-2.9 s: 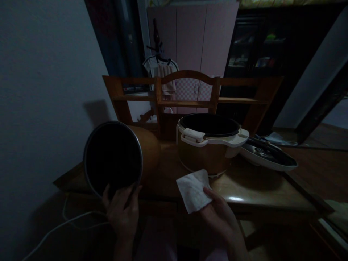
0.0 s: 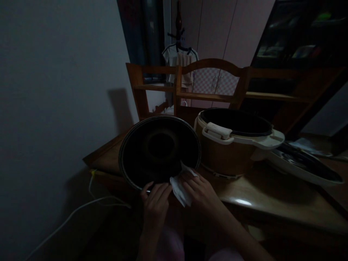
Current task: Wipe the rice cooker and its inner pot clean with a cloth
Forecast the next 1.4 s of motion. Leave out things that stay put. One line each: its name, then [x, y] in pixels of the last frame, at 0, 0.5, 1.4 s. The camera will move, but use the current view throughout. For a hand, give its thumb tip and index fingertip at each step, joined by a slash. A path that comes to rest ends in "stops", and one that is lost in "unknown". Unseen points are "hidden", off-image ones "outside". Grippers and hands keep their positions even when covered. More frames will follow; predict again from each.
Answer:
left hand: [165, 192]/[174, 188] [165, 192]/[174, 187] [163, 178]/[155, 170]

